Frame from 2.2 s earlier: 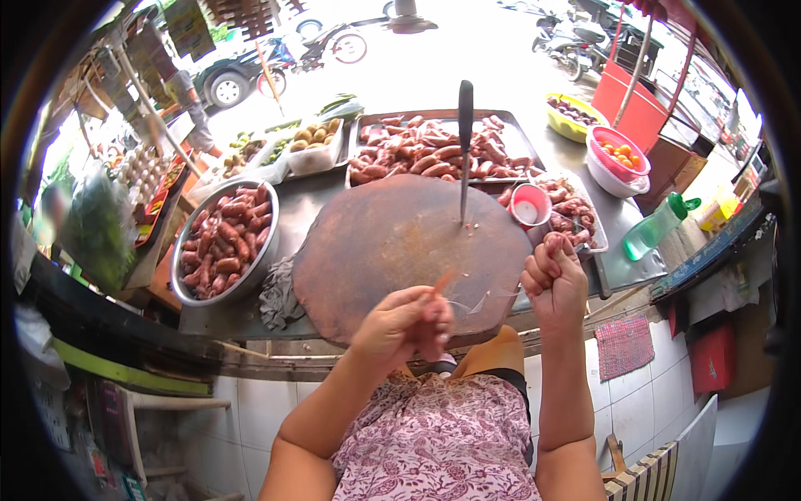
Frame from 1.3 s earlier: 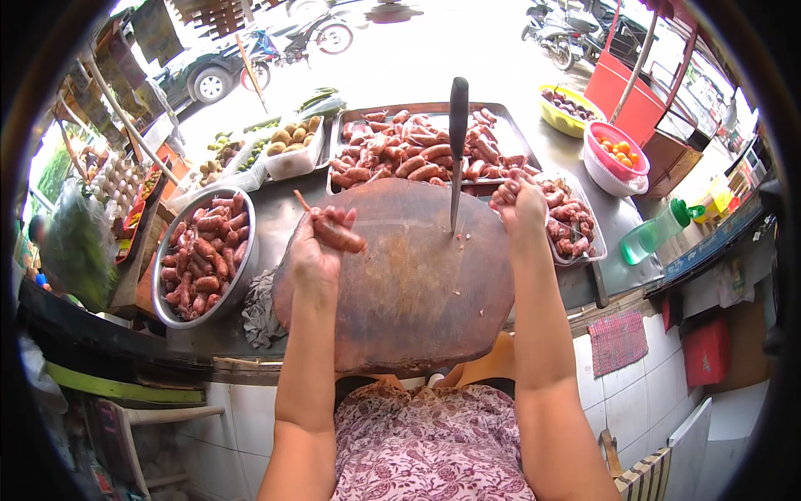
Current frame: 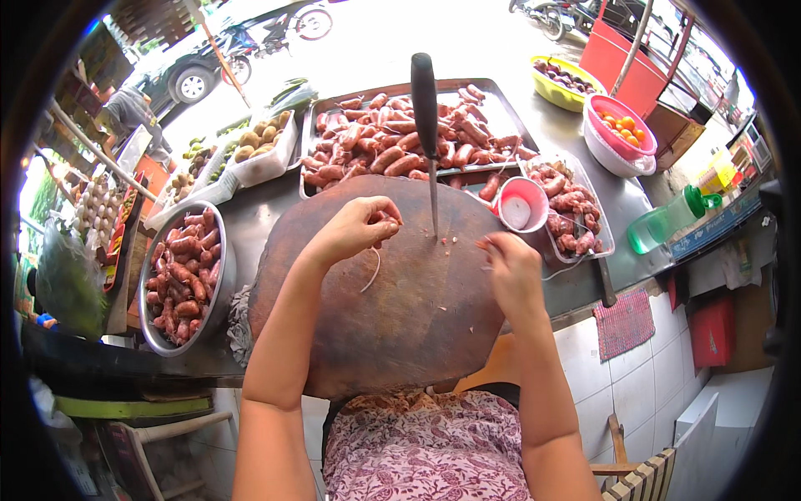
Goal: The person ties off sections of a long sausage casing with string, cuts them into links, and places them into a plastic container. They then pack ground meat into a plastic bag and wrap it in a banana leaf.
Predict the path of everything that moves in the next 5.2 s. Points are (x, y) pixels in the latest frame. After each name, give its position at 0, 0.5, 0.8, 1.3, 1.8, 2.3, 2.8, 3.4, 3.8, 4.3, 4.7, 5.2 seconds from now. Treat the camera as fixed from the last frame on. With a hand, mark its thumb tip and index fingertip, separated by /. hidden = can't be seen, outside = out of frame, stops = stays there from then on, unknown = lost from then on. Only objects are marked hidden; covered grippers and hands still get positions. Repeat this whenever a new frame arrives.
long white string: hidden hidden hidden hidden (515, 307) (543, 316) (484, 385) (483, 319) (477, 313) (508, 330) (547, 329) (543, 332)
sausage link with casing tail: (382, 222) (334, 122) hidden hidden hidden hidden hidden hidden hidden hidden hidden hidden
small scrap of sausage casing: (482, 244) (536, 252) hidden hidden hidden hidden hidden hidden hidden hidden hidden hidden
left hand: (396, 225)/(394, 224) (335, 135)/(347, 121) (327, 146)/(319, 112) (317, 165)/(317, 155) (355, 289)/(366, 273) (442, 355)/(452, 345) (438, 450)/(431, 448) (451, 357)/(471, 352) (410, 342)/(423, 344) (450, 343)/(464, 359) (458, 390)/(460, 389) (446, 370)/(453, 359)
right hand: (491, 244)/(487, 241) (545, 256)/(546, 251) (534, 259)/(537, 237) (520, 279)/(529, 251) (448, 346)/(436, 313) (479, 384)/(463, 356) (508, 351)/(502, 345) (471, 373)/(469, 350) (454, 376)/(448, 372) (494, 371)/(502, 363) (465, 387)/(475, 380) (463, 364)/(460, 368)

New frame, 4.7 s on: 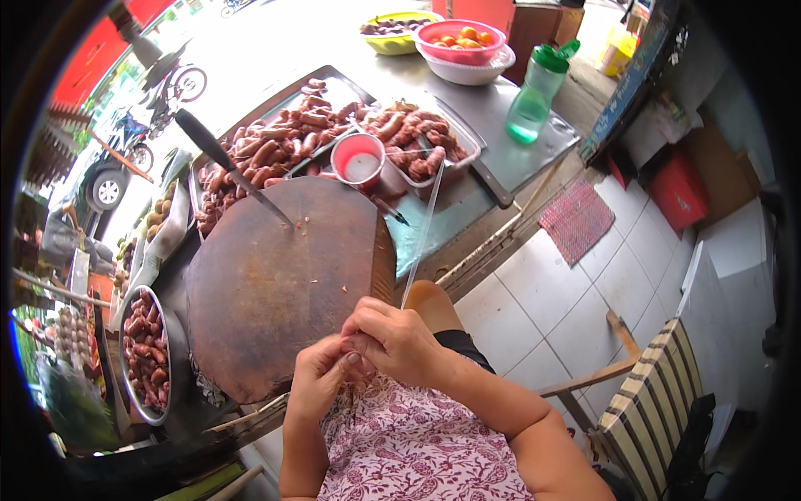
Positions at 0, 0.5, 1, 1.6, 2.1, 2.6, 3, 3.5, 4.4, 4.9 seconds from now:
red plastic cup: (359, 162) (359, 162) (359, 162) (359, 162) (384, 89) (465, 94) (452, 96) (441, 87) stops
clear plastic container of meat: (418, 140) (418, 140) (418, 140) (418, 140) (418, 140) (418, 140) (418, 140) (418, 140) (411, 143) (418, 158)
long white string: (417, 257) (383, 261) (384, 277) (303, 308) (290, 272) (372, 235) (283, 94) hidden hidden hidden
left hand: (355, 350)/(363, 349) (318, 333)/(310, 321) (315, 315)/(319, 317) (260, 388)/(196, 361) (259, 361)/(223, 346) (268, 345)/(226, 285) (122, 134)/(161, 125) (189, 374)/(200, 375) (416, 209)/(397, 197) (424, 213)/(406, 201)
right hand: (347, 343)/(354, 333) (321, 322)/(325, 327) (333, 316)/(331, 311) (394, 194)/(378, 180) (411, 113)/(408, 109) (470, 106)/(469, 104) (458, 116)/(460, 113) (445, 183)/(441, 175) (446, 125)/(441, 120) (449, 56)/(447, 56)

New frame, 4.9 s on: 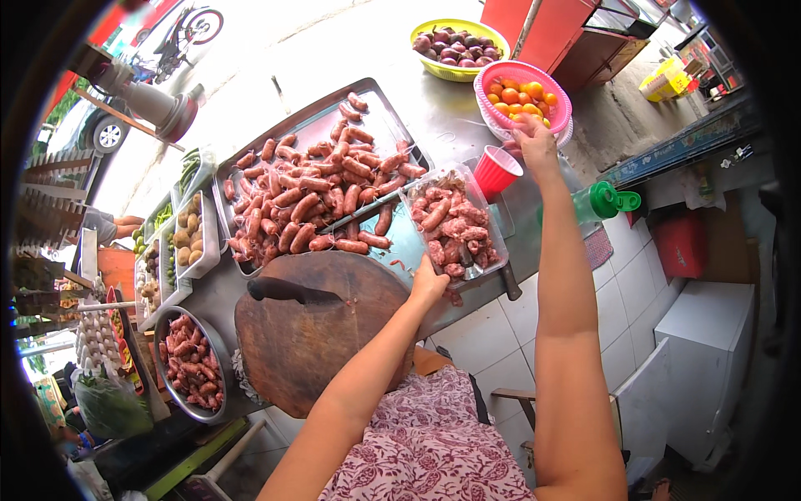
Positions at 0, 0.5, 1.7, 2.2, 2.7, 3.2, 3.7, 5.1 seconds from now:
clear plastic container of meat: (452, 225) (453, 226) (417, 378) (307, 371) (304, 370) (304, 372) stops
stuffed sausage link: hidden hidden (287, 377) (287, 377) (287, 377) (273, 365) (274, 373) (267, 395)
small scrap of sausage casing: (426, 272) (426, 272) (426, 272) (426, 272) (426, 272) (427, 269) (425, 234) (408, 237)
left hand: (446, 274)/(432, 251) (417, 249)/(418, 241) (407, 415)/(419, 410) (308, 404)/(311, 399) (293, 395)/(283, 384) (267, 375)/(261, 365) (270, 377)/(265, 366) (247, 397)/(232, 367)
right hand: (510, 133)/(508, 129) (488, 214)/(489, 209) (455, 347)/(455, 347) (329, 338)/(325, 335) (395, 360)/(388, 350) (443, 269)/(440, 259) (428, 229)/(423, 227) (412, 231)/(409, 232)

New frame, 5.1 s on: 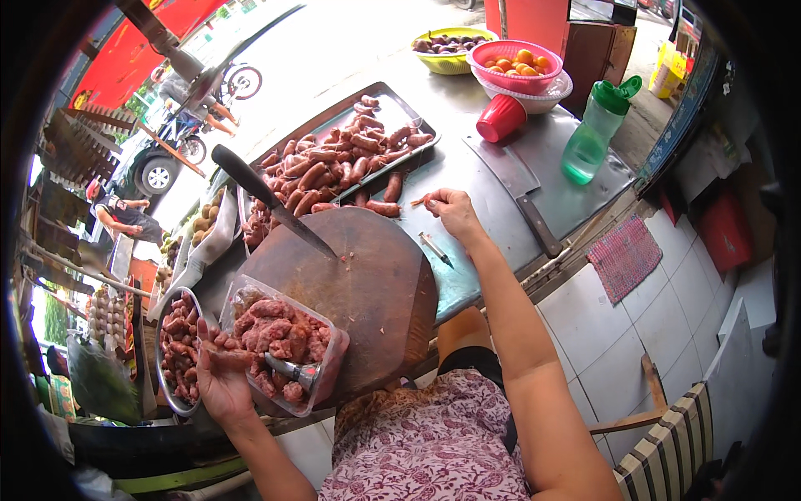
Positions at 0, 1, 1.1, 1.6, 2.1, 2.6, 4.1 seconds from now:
clear plastic container of meat: (282, 343) (282, 343) (282, 343) (282, 343) (273, 346) (287, 325) (292, 317)
stuffed sausage link: (229, 359) (226, 362) (223, 361) (221, 348) (223, 378) (246, 349) hidden
small chunk of ground meat: (476, 260) (476, 260) (464, 267) (403, 298) (326, 336) hidden hidden
left hand: (203, 351)/(201, 319) (192, 358)/(212, 334) (190, 359)/(214, 336) (194, 343)/(201, 314) (213, 362)/(202, 353) (230, 329)/(231, 322) (219, 329)/(239, 321)
right hand: (425, 201)/(423, 204) (460, 208)/(448, 180) (470, 230)/(466, 211) (423, 236)/(420, 224) (329, 331)/(326, 299) (341, 320)/(325, 306) (342, 315)/(345, 297)

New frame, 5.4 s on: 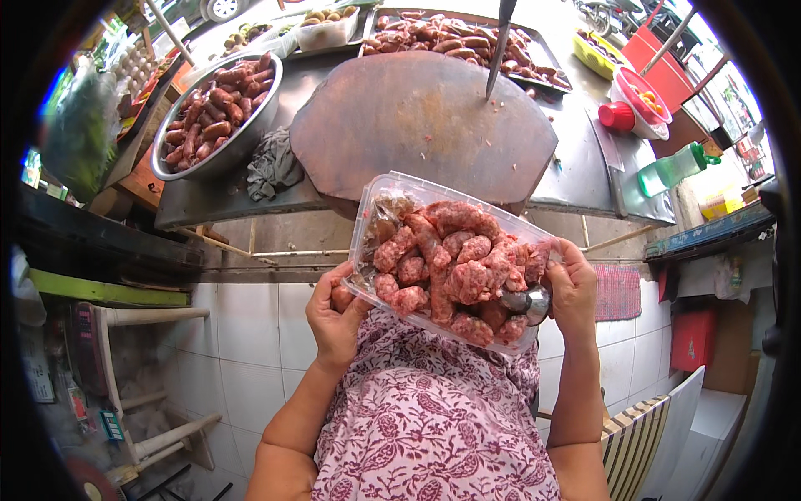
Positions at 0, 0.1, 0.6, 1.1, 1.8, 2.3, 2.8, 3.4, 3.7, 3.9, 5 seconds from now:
clear plastic container of meat: (451, 263) (451, 277) (448, 281) (446, 276) (446, 276) (446, 276) (446, 276) (446, 276) (446, 276) (446, 276) (453, 270)
stuffed sausage link: (342, 298) (348, 307) (341, 303) (428, 286) (445, 286) (454, 286) (452, 276) (455, 284) (452, 286) (454, 276) hidden
long strip of sausage casing: hidden hidden hidden hidden hidden hidden hidden hidden hidden (480, 272) (562, 169)
left hand: (372, 295)/(354, 264) (374, 302)/(358, 277) (366, 312)/(359, 283) (429, 233)/(460, 222) (471, 274)/(484, 272) (462, 280)/(469, 278) (453, 261)/(462, 273) (452, 278)/(463, 276) (444, 283)/(448, 285) (437, 278)/(438, 287) (430, 248)/(435, 236)
right hand: (546, 261)/(536, 244) (536, 270)/(527, 253) (527, 264)/(517, 258) (462, 286)/(440, 258) (488, 285)/(474, 262) (474, 283)/(477, 273) (501, 274)/(490, 243) (464, 291)/(475, 278) (474, 293)/(485, 285) (499, 278)/(513, 279) (509, 95)/(512, 92)

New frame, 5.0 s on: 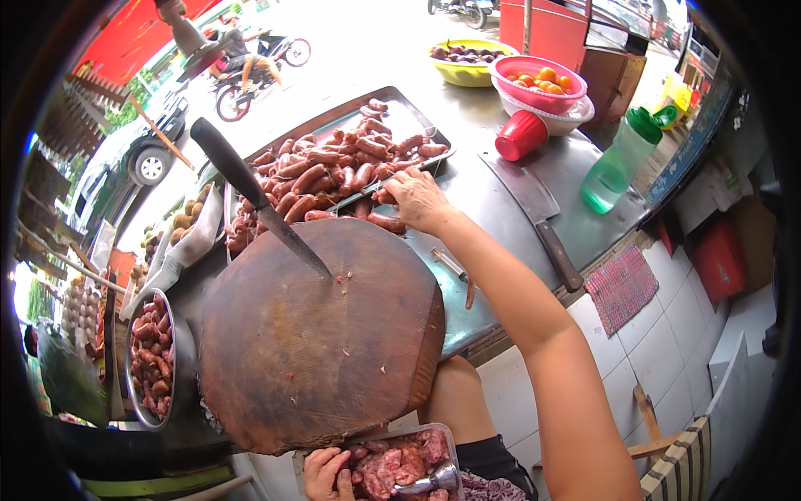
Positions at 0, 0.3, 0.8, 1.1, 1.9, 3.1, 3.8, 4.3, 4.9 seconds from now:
short pink sausage link: (386, 195) (393, 178) (404, 150) (430, 151) (430, 151) (430, 151) hidden hidden hidden
small scrap of sausage casing: (430, 217) (430, 217) (430, 217) (434, 223) (444, 239) hidden hidden hidden hidden
left hand: (345, 468)/(346, 453) (349, 468)/(350, 455) (352, 469)/(353, 456) (352, 468)/(354, 456) (317, 473)/(321, 464) (309, 473)/(303, 459) (334, 491)/(330, 477) (367, 482)/(360, 464) outside/(386, 500)
right hand: (382, 209)/(386, 200) (373, 230)/(382, 214) (410, 157)/(403, 148) (415, 201)/(422, 194) (463, 238)/(457, 237) (449, 252)/(439, 237) (432, 393)/(416, 391) (443, 481)/(440, 475) (427, 474)/(404, 465)

